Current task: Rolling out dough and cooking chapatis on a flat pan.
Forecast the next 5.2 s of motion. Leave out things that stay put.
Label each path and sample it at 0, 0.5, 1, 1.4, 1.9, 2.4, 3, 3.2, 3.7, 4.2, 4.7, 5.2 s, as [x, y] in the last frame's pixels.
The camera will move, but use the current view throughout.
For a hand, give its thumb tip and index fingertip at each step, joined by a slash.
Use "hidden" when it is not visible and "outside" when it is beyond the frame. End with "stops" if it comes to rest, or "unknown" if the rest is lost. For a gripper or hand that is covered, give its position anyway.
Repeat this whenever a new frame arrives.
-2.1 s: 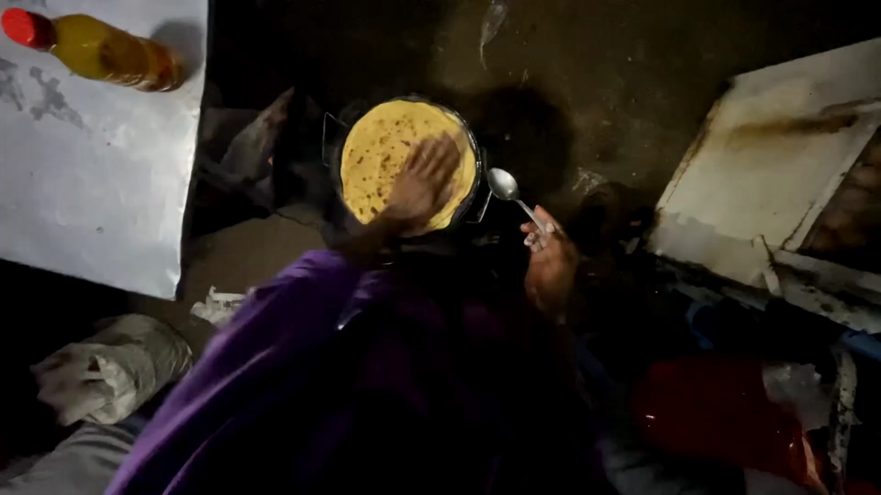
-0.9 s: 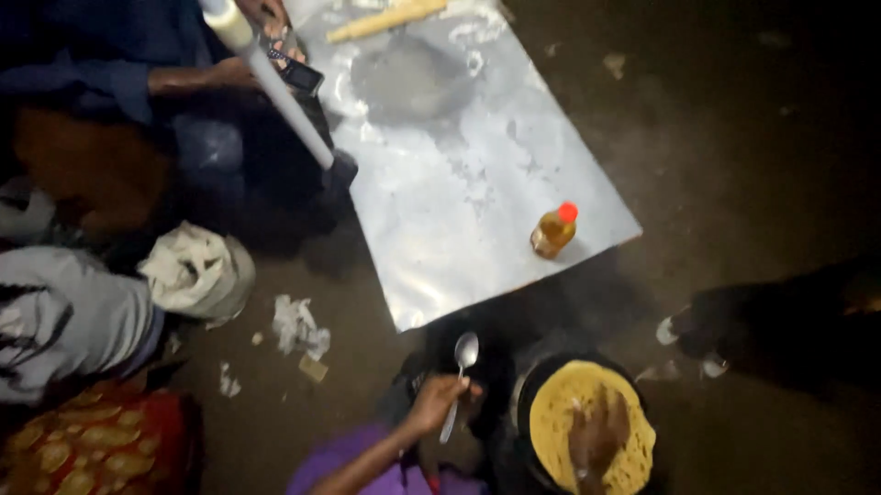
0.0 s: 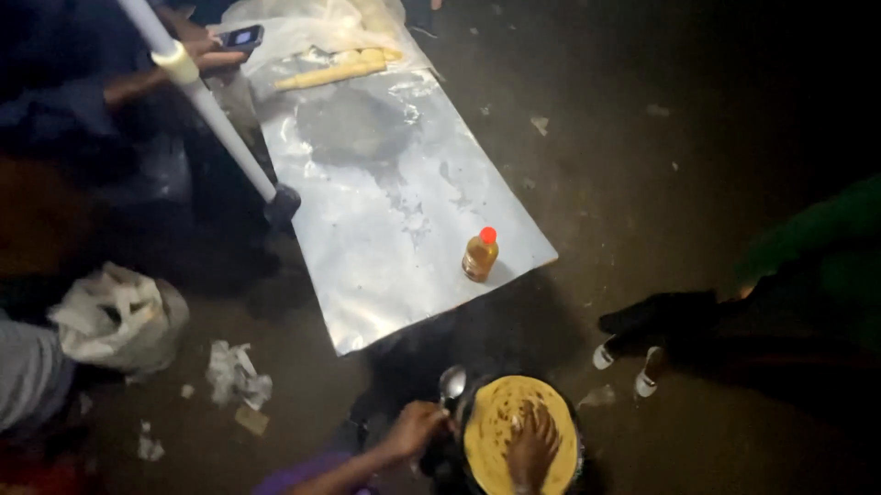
stack of yellow chapatis: [520, 437] [516, 454] [522, 464] [524, 437] [515, 461] [524, 463] [510, 478] [509, 465] [520, 463] [504, 458] [513, 466] [521, 444]
metal spoon: [445, 401] [458, 411] [472, 418] [463, 402] [455, 424] [485, 407] outside outside outside outside outside outside
left hand: [444, 423]/[446, 438] [460, 423]/[457, 437] [470, 434]/[467, 442] [460, 428]/[460, 443] [451, 440]/[450, 454] [488, 417]/[495, 416] outside outside/[553, 476] outside/[564, 494] [522, 440]/[528, 439] [532, 456]/[546, 451] [541, 474]/[561, 440]
right hand: [508, 436]/[522, 420] [516, 440]/[532, 423] [518, 422]/[531, 403] [515, 419]/[531, 404] [512, 440]/[521, 422] [495, 447]/[483, 431] outside outside outside outside outside unknown

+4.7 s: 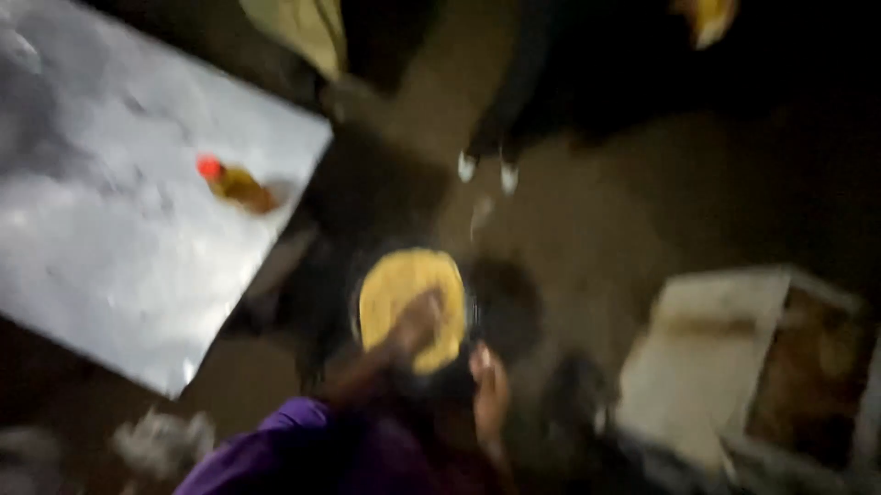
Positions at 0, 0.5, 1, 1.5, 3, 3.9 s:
stack of yellow chapatis: [412, 309] [401, 292] [391, 284] [399, 284] [401, 274] [184, 273]
metal spoon: [460, 334] [473, 329] [482, 325] hidden hidden [247, 314]
left hand: [417, 292]/[433, 274] [429, 301]/[430, 261] [433, 299]/[431, 259] [412, 282]/[400, 249] [398, 309]/[408, 307] [211, 285]/[201, 248]

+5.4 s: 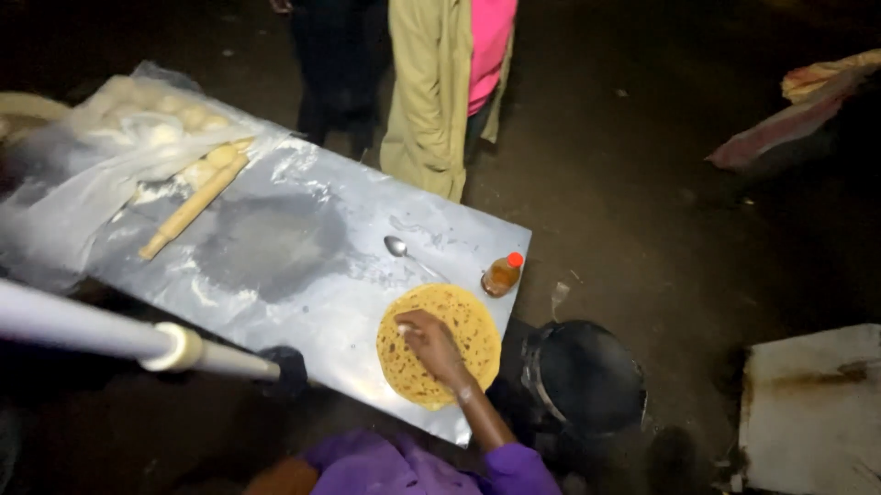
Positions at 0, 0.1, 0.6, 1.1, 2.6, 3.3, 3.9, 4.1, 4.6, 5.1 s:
bunch of clear plastic bags: hidden hidden outside [352, 453] [380, 416] [351, 403] [303, 480] outside outside outside
left hand: outside outside [307, 490]/[305, 473] [341, 439]/[343, 433] [389, 450]/[352, 380] [357, 405]/[345, 384] [280, 456]/[307, 459] outside outside outside
right hand: [405, 329]/[398, 315] [379, 354]/[372, 342] [341, 467]/[334, 468] [367, 405]/[360, 396] [394, 373]/[385, 364] [361, 415]/[363, 375] [370, 419]/[368, 389] [375, 414]/[372, 388] [376, 412]/[371, 390] [373, 414]/[366, 391]

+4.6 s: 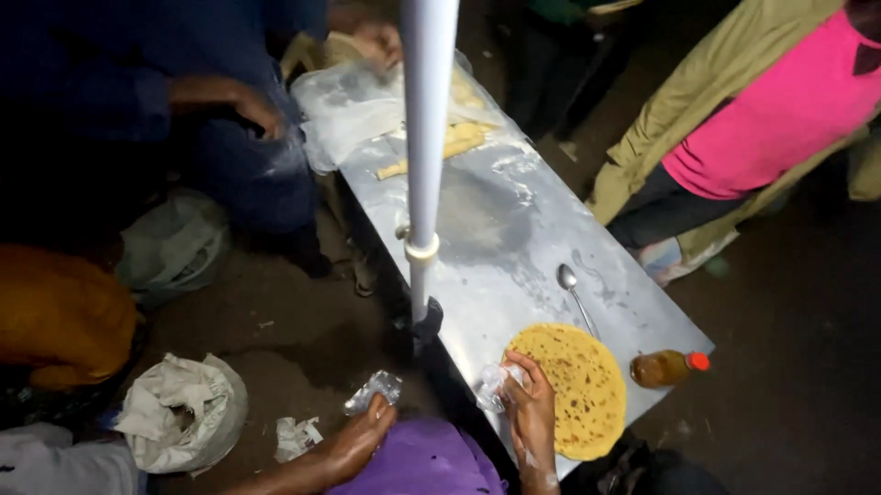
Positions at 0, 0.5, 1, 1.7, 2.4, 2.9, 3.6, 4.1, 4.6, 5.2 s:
small clear plastic piece: [497, 385] [497, 382] [503, 380] [513, 360] [506, 352] [515, 344] [498, 373] [498, 376] [464, 356] [462, 352]
left hand: [390, 409]/[389, 411] [379, 441]/[381, 445] [392, 444]/[390, 440] [499, 362]/[504, 358] [487, 316]/[491, 321] [482, 331]/[484, 325] [492, 367]/[511, 344] [501, 351]/[517, 356] [471, 344]/[478, 339] [457, 324]/[470, 334]
right hand: [506, 376]/[509, 357] [505, 375]/[507, 355] [514, 372]/[515, 354] [523, 367]/[528, 347] [543, 363]/[536, 360] [554, 371]/[558, 356] [510, 379]/[511, 366] [505, 374]/[506, 366] [496, 360]/[498, 347] [461, 355]/[466, 338]

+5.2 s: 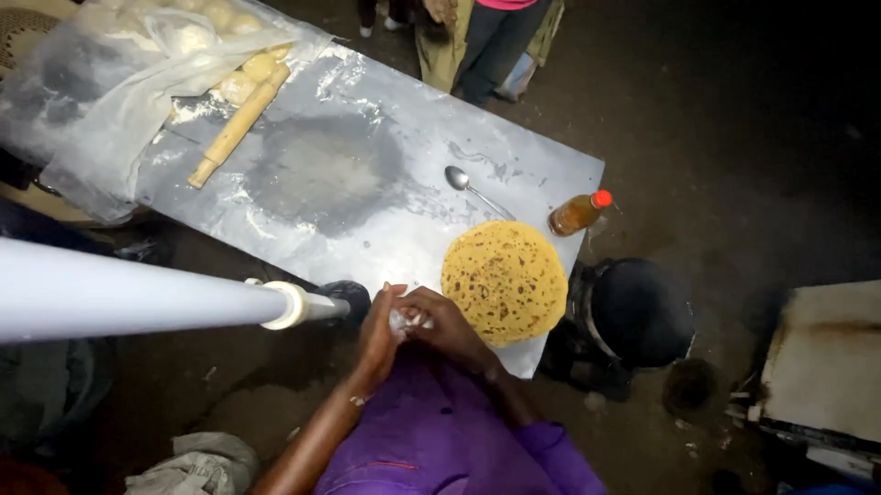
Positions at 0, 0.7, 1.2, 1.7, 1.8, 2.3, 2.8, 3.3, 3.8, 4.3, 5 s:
wooden rolling pin: [240, 125] [240, 125] [240, 125] [240, 125] [240, 125] [240, 125] [240, 125] [240, 125] [240, 125] [222, 115] [120, 48]
small clear plastic piece: [405, 318] [428, 317] [496, 347] outside hidden hidden hidden hidden hidden hidden hidden
pale dough ball: [238, 88] [238, 88] [238, 88] [238, 88] [238, 88] [238, 88] [238, 88] [238, 88] [238, 88] [238, 88] [219, 91]
translucent plastic cover sheet: [117, 113] [117, 113] [117, 113] [117, 113] [117, 113] [117, 113] [117, 113] [117, 113] [117, 113] [117, 113] [39, 55]
left hand: [384, 292]/[402, 290] [415, 318]/[415, 303] [492, 349]/[489, 338] outside [390, 493]/outside [360, 481]/[359, 480] [191, 399]/[194, 396] [125, 294]/[143, 293] [149, 165]/[141, 159] [211, 163]/[205, 145] [86, 34]/[77, 28]
right hand: [405, 326]/[400, 306] [436, 330]/[429, 313] [507, 353]/[508, 346] [513, 365]/[506, 358] [504, 367]/[497, 360] [440, 383]/[433, 375] [247, 391]/[251, 386] [178, 297]/[181, 299] [182, 182]/[183, 187] [222, 176]/[230, 173] [219, 86]/[239, 91]

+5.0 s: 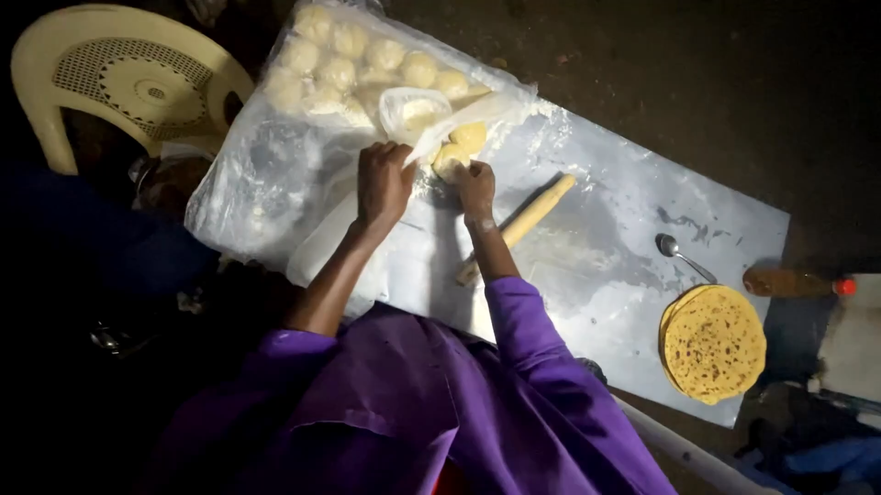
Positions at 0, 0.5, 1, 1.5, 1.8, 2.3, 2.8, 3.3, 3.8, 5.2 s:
pale dough ball: [450, 164] [451, 168] [447, 169] [463, 216] [478, 218] [511, 236] [516, 234] [530, 234] [528, 236] outside
translucent plastic cover sheet: [337, 172] [347, 170] [341, 165] [342, 150] [342, 150] [342, 150] [342, 150] [342, 150] [342, 150] hidden
left hand: [415, 163]/[410, 159] [430, 171]/[427, 157] [429, 174]/[425, 160] [469, 211]/[464, 184] [469, 203]/[476, 193] [504, 220]/[514, 201] [520, 238]/[519, 209] [532, 232]/[528, 199] [534, 244]/[530, 209] [690, 454]/[691, 455]
right hand: [459, 162]/[471, 162] [458, 156]/[457, 170] [436, 181]/[448, 163] [456, 228]/[450, 207] [482, 225]/[485, 209] [513, 239]/[517, 214] [519, 247]/[533, 208] [532, 239]/[535, 220] [539, 248]/[546, 232] outside/[697, 479]

